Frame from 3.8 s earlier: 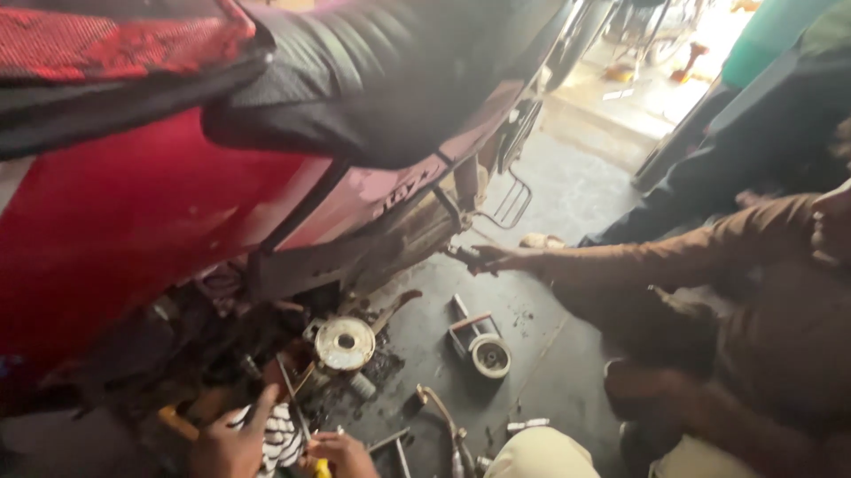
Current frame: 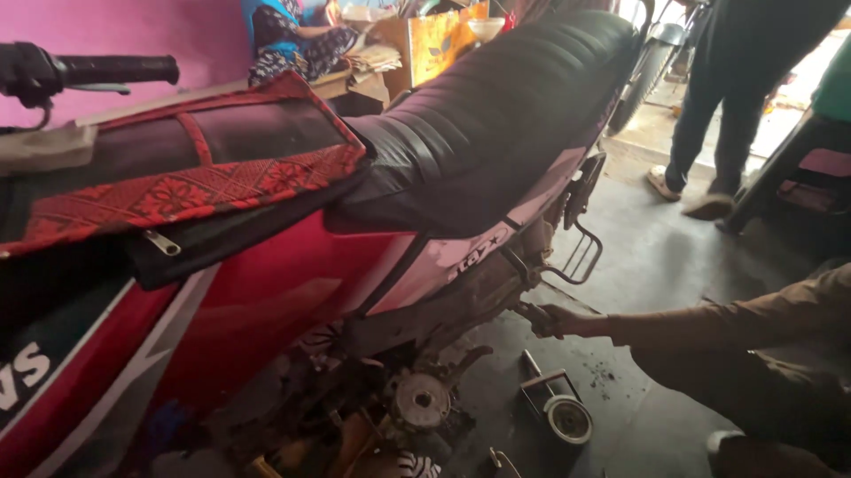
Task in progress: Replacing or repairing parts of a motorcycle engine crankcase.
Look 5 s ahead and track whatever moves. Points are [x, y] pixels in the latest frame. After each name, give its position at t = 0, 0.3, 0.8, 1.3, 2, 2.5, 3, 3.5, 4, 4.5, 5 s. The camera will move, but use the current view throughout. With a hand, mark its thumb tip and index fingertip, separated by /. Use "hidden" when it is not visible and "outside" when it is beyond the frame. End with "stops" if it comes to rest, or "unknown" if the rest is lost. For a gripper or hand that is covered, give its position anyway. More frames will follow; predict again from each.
black-and-white striped cloth: hidden [406, 467] [398, 457] [388, 454] [384, 449] [381, 437] [408, 444] [397, 430] [403, 440] [412, 441] [422, 442]
yellow-handled screwdriver: hidden hidden outside outside outside [385, 477] [391, 472] [411, 474] [415, 474] [422, 471] [430, 468]
right hand: [507, 378]/[501, 353] outside outside/[393, 477] outside/[388, 472] outside/[386, 467] outside/[385, 475] outside/[395, 468] outside/[407, 464] outside/[418, 471] [450, 465]/[437, 451] outside/[429, 462]

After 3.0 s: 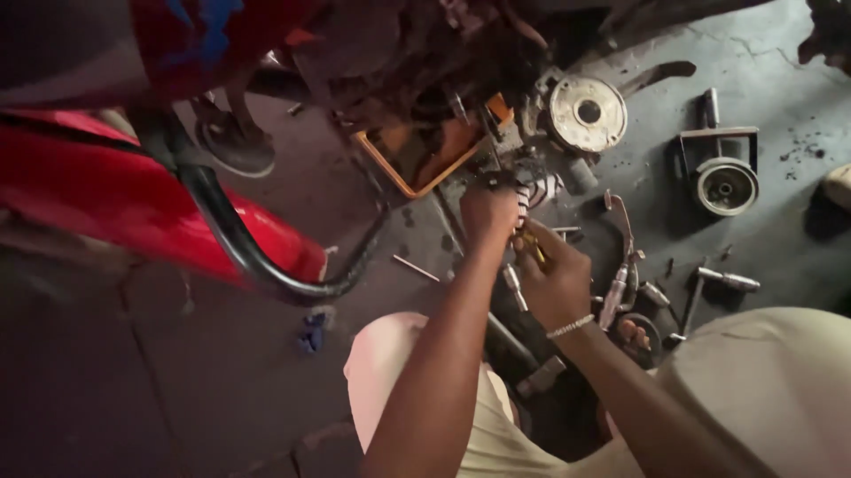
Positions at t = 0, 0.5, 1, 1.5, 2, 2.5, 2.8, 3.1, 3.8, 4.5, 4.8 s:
black-and-white striped cloth: [532, 197] [527, 178] [525, 189] [535, 194] [544, 199] [534, 179] [541, 175] [530, 177] [535, 220] [536, 205] [531, 201]
yellow-handled screwdriver: [521, 223] [536, 230] [530, 228] [540, 229] [551, 229] [530, 222] [535, 227] [528, 227] [524, 237] [537, 248] [529, 241]
left hand: [506, 179]/[505, 186] [508, 166]/[505, 178] [506, 179]/[512, 191] [519, 186]/[523, 189] [521, 172]/[517, 183] [507, 153]/[501, 156] [508, 144]/[508, 157] [492, 150]/[486, 157] [512, 182]/[499, 207] [514, 198]/[517, 213] [522, 189]/[520, 205]
right hand: [522, 244]/[526, 220] [538, 249]/[535, 219] [534, 253]/[534, 227] [571, 233]/[561, 215] [550, 246]/[551, 223] [531, 243]/[534, 222] [563, 242]/[543, 220] [551, 240]/[533, 228] [526, 247]/[522, 242] [537, 248]/[535, 253] [554, 242]/[555, 241]

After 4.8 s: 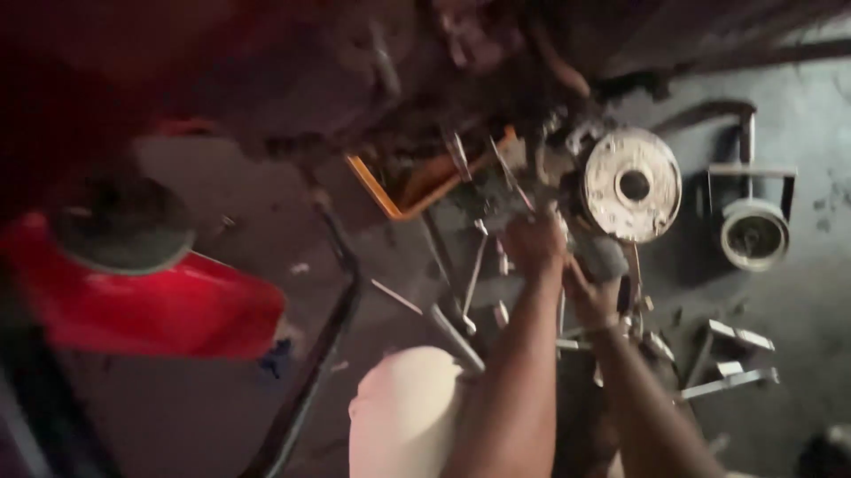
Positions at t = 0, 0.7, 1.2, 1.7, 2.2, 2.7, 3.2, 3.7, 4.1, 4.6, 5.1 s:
black-and-white striped cloth: [555, 215] [551, 209] [555, 213] [566, 205] [565, 197] [555, 189] [545, 191] [542, 204] [572, 204] [590, 222] [577, 205]
yellow-handled screwdriver: [543, 258] [530, 243] [532, 247] [544, 247] [543, 275] [545, 267] [543, 261] [546, 259] [549, 267] [558, 274] [565, 276]
left hand: [542, 195]/[536, 211] [544, 174]/[524, 195] [545, 166]/[531, 175] [538, 151]/[516, 148] [526, 169]/[521, 170] [526, 154]/[516, 163] [516, 164]/[527, 176] [509, 175]/[521, 176] [545, 139]/[522, 137] [556, 178]/[555, 187] [547, 186]/[541, 181]
right hand: [565, 257]/[565, 255] [538, 253]/[522, 271] [542, 252]/[523, 275] [548, 249]/[533, 290] [553, 271]/[540, 279] [547, 278]/[542, 292] [540, 283]/[553, 286] [538, 273]/[545, 273] [550, 293]/[542, 301] [568, 285]/[550, 291] [569, 291]/[555, 299]

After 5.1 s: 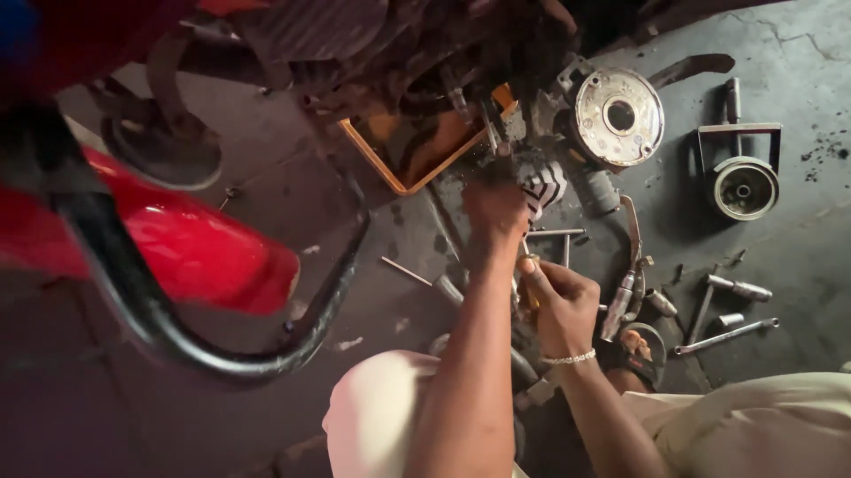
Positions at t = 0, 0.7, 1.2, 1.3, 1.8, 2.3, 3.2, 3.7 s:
black-and-white striped cloth: [541, 189] [537, 170] [534, 178] [536, 185] [530, 167] [528, 217] [490, 180] [524, 190]
yellow-handled screwdriver: [524, 247] [526, 238] [525, 237] [521, 243] [520, 229] [516, 266] [479, 171] [503, 246]
left hand: [512, 172]/[507, 169] [520, 131]/[514, 152] [519, 155]/[509, 169] [517, 153]/[506, 170] [528, 121]/[508, 134] [504, 173]/[512, 210] [492, 186]/[481, 184] [492, 175]/[474, 158]
right hand: [527, 260]/[518, 269] [519, 255]/[528, 253] [510, 240]/[516, 253] [512, 249]/[511, 256] [528, 260]/[508, 260] [518, 263]/[510, 278] [485, 237]/[478, 241] [499, 245]/[498, 247]

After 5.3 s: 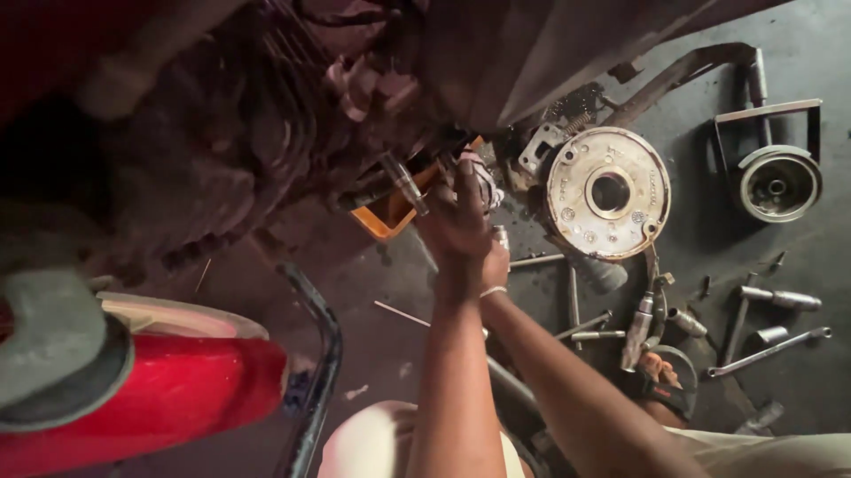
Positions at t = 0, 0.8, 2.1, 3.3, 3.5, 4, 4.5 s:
black-and-white striped cloth: [481, 183] [561, 205] [566, 217] [565, 219] [558, 206] [548, 201] [565, 188]
yellow-handled screwdriver: hidden [547, 294] [564, 282] [584, 323] [606, 369] [586, 310] [587, 304]
left hand: [469, 169]/[468, 168] [525, 156]/[541, 161] [521, 187]/[522, 176] [508, 162]/[508, 162] [518, 160]/[516, 160] [520, 157]/[519, 150] [526, 133]/[537, 144]
right hand: [457, 244]/[466, 234] [521, 287]/[525, 296] [548, 301]/[561, 288] [598, 362]/[612, 338] [620, 414]/[615, 361] [584, 342]/[579, 296] [586, 334]/[582, 291]

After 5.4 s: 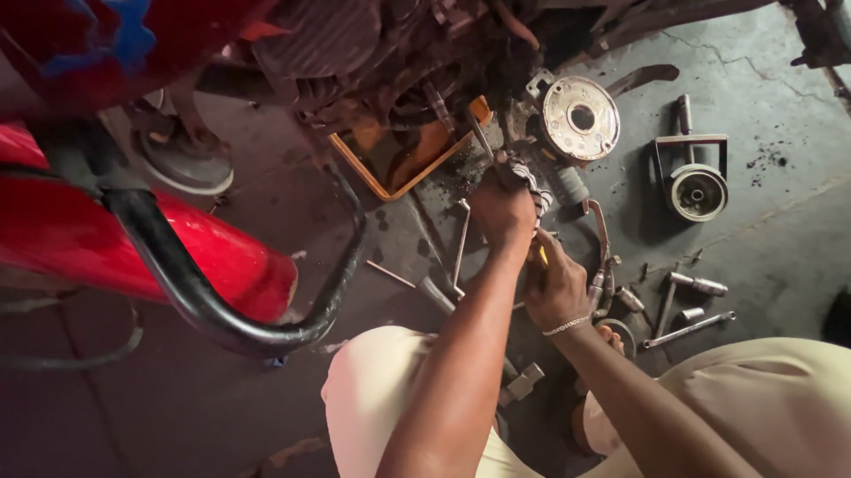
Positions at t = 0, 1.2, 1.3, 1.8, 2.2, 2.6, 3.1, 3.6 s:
black-and-white striped cloth: [532, 190] [541, 198] [541, 202] [541, 201] [536, 195] [536, 192] [535, 196] [510, 210]
yellow-handled screwdriver: [537, 234] [544, 237] [545, 236] [550, 235] [548, 237] [546, 238] [552, 240] [510, 246]
left hand: [503, 153]/[518, 173] [509, 150]/[516, 164] [505, 145]/[519, 164] [509, 160]/[511, 168] [507, 151]/[516, 171] [507, 149]/[518, 170] [500, 151]/[510, 164] [484, 153]/[481, 173]
right hand: [535, 261]/[537, 229] [546, 243]/[540, 230] [549, 241]/[541, 229] [556, 236]/[545, 226] [550, 251]/[549, 230] [548, 252]/[549, 232] [551, 255]/[551, 233] [513, 256]/[505, 245]

